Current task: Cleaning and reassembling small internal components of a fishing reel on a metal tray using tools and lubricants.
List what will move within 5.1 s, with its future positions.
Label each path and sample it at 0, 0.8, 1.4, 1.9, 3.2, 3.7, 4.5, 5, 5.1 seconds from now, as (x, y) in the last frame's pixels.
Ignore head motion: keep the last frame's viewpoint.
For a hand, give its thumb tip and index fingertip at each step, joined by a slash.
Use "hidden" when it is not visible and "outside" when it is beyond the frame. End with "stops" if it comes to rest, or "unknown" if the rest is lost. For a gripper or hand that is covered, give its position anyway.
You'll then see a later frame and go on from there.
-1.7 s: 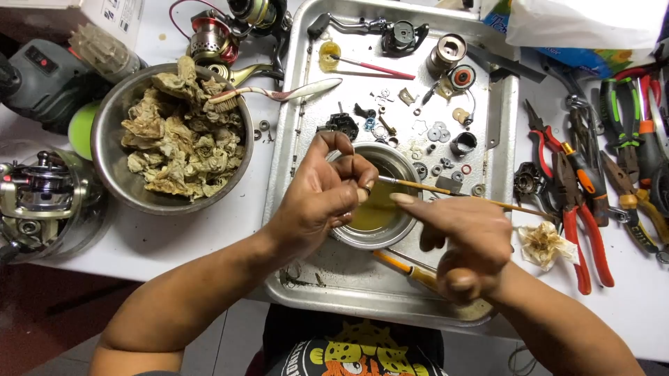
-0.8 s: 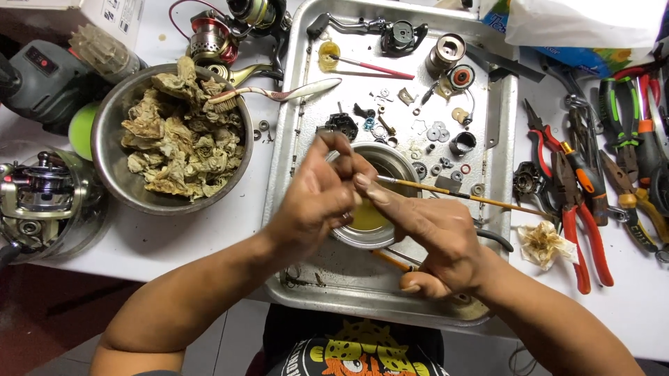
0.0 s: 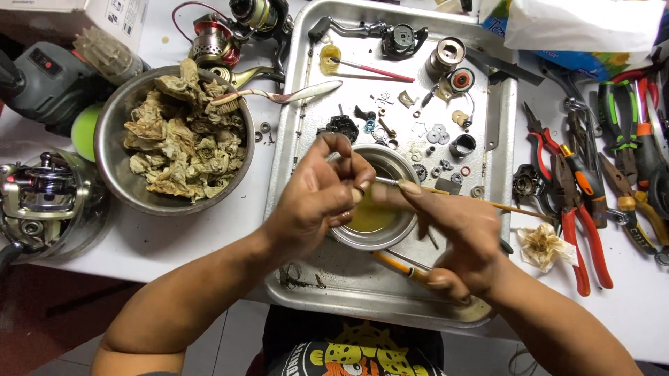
small metal ball bearing: (362, 190) (361, 189) (364, 185) hidden (364, 176) (386, 192) (390, 194) (387, 193) (378, 196)
left hand: (352, 198)/(348, 155) (350, 197)/(347, 155) (355, 190)/(350, 152) (362, 197)/(357, 158) (357, 178)/(341, 143) (377, 195)/(355, 156) (377, 188)/(359, 148) (369, 175)/(349, 140) (354, 160)/(333, 132)
right hand: (434, 280)/(413, 187) (422, 279)/(399, 189) (426, 269)/(422, 165) (410, 281)/(402, 174) (465, 278)/(419, 183) (385, 207)/(391, 182) (396, 202)/(399, 190) (391, 199)/(393, 184) (382, 201)/(388, 186)

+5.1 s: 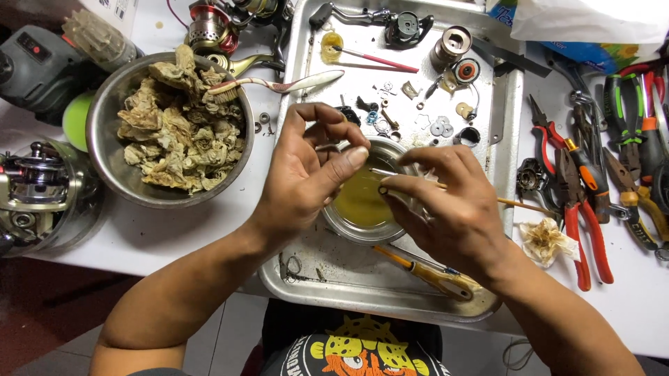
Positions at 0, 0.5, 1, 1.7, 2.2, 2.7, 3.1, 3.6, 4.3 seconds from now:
small metal ball bearing: (383, 190) (362, 201) (363, 200) (364, 201) (370, 190) (389, 187) (417, 174) (438, 196) hidden
left hand: (359, 153)/(338, 124) (344, 154)/(323, 123) (330, 140)/(315, 108) (280, 104)/(260, 84) (306, 115)/(298, 96) (345, 144)/(345, 136) (393, 257)/(380, 209) (397, 263)/(398, 204) (379, 204)/(404, 183)
right hand: (386, 195)/(392, 180) (368, 203)/(380, 215) (365, 201)/(380, 214) (368, 203)/(383, 213) (365, 195)/(374, 184) (389, 193)/(395, 177) (419, 181)/(426, 165) (436, 209)/(445, 185) (423, 250)/(424, 235)

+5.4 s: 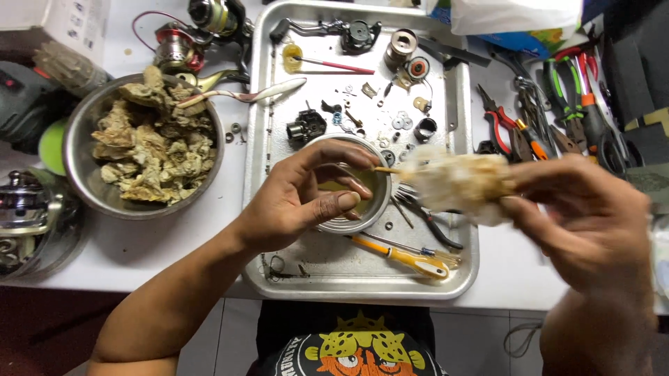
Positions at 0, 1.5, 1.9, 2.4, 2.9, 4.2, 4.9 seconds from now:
crumpled stained tissue: (460, 183) (442, 97) (384, 127) (377, 167) (397, 126) (356, 180) (356, 154)
left hand: (355, 200)/(367, 169) (290, 142)/(336, 35) (297, 171)/(359, 56) (262, 162)/(333, 41) (255, 179)/(340, 57) (214, 224)/(327, 68) (364, 172)/(359, 143)
right hand: (509, 206)/(514, 178) (431, 131)/(412, 114) (392, 145)/(386, 121) (385, 187)/(360, 145) (404, 127)/(398, 82) (353, 176)/(329, 171) (369, 169)/(375, 160)

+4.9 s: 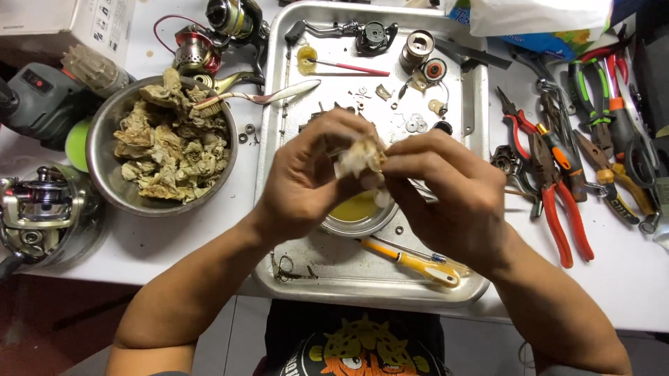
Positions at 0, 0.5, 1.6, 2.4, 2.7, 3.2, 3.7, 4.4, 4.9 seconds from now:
crumpled stained tissue: (362, 162) (350, 167) (568, 215) (563, 215) (350, 202) (375, 140) (563, 107) (402, 155) (424, 162)
left hand: (371, 179)/(367, 149) (368, 167)/(357, 136) (281, 118)/(290, 84) (282, 100)/(399, 78) (313, 86)/(423, 51) (242, 96)/(398, 28) (275, 187)/(310, 177) (292, 122)/(385, 56) (341, 214)/(411, 72)
right hand: (376, 176)/(383, 167) (377, 183)/(383, 164) (570, 203)/(581, 192) (589, 236)/(621, 212) (358, 195)/(358, 190) (379, 171)/(376, 155) (588, 80)/(602, 79) (390, 181)/(404, 151) (417, 194)/(423, 168)

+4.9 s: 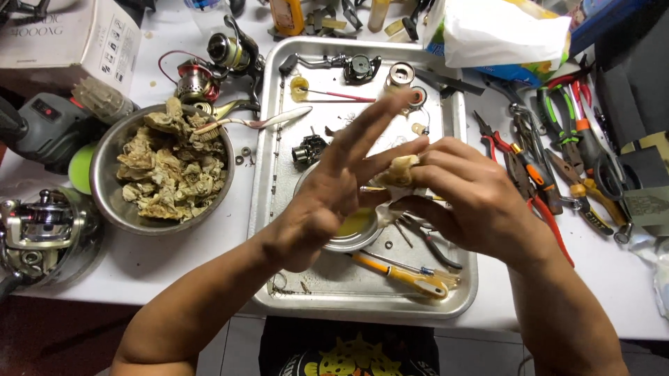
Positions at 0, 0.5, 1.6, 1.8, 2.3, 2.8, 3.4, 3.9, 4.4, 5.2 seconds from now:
crumpled stained tissue: (398, 175) (404, 173) (371, 169) (457, 141) (521, 191) stops
long yellow-handled paintbrush: (434, 197) (434, 197) (434, 197) (434, 197) (434, 197) (434, 197) (434, 197) (434, 197) (426, 189) (442, 162)
small steel solvent bowl: (343, 209) (343, 209) (343, 209) (343, 209) (343, 209) (343, 209) (343, 209) (345, 204) (343, 206) (144, 176)
left hand: (325, 218)/(382, 102) (384, 191)/(378, 182) (356, 182)/(367, 164) (357, 183)/(354, 140) (345, 185)/(345, 163) (347, 182)/(343, 167) (329, 170)/(322, 150) (317, 178)/(310, 171) (312, 176)/(316, 173) (94, 161)/(92, 154)
right hand: (398, 206)/(403, 182) (399, 189)/(399, 167) (390, 182)/(391, 162) (480, 150)/(489, 139) (515, 183)/(526, 166) (393, 249)/(396, 237) (425, 239)/(416, 239) (432, 207)/(431, 186) (428, 199)/(434, 196) (453, 182)/(465, 178)

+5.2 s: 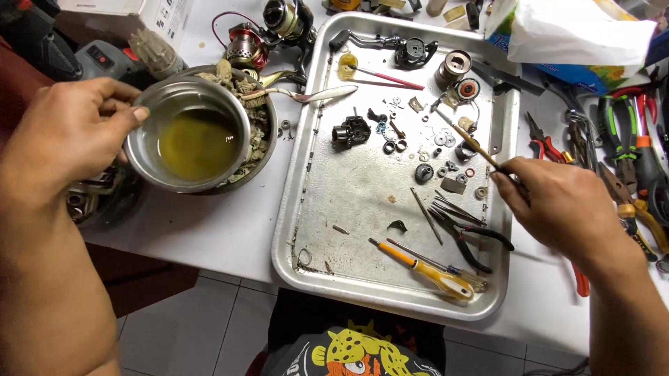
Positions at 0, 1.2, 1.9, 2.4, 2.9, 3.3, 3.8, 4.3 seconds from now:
small metal ball bearing: hidden hidden hidden hidden (430, 167) (437, 170) (447, 174) (449, 177)
long yellow-handled paintbrush: (489, 159) (508, 79) (518, 82) stops
thin metal rod: (426, 216) (426, 216) (426, 216) (426, 216) (426, 216) (432, 208) (439, 197) (438, 200)
left hand: (145, 111)/(142, 104) (156, 93)/(137, 76) (417, 158)/(409, 154) (430, 200)/(438, 172) (416, 177)/(421, 167) (419, 173)/(426, 170) (427, 192)/(431, 185) (429, 197)/(436, 189)
right hand: (498, 180)/(511, 178) (501, 89)/(527, 95) (466, 152)/(446, 128) (443, 185)/(453, 115) (425, 204)/(422, 185) (410, 225)/(408, 215) (445, 197)/(437, 198) (444, 189)/(439, 210)

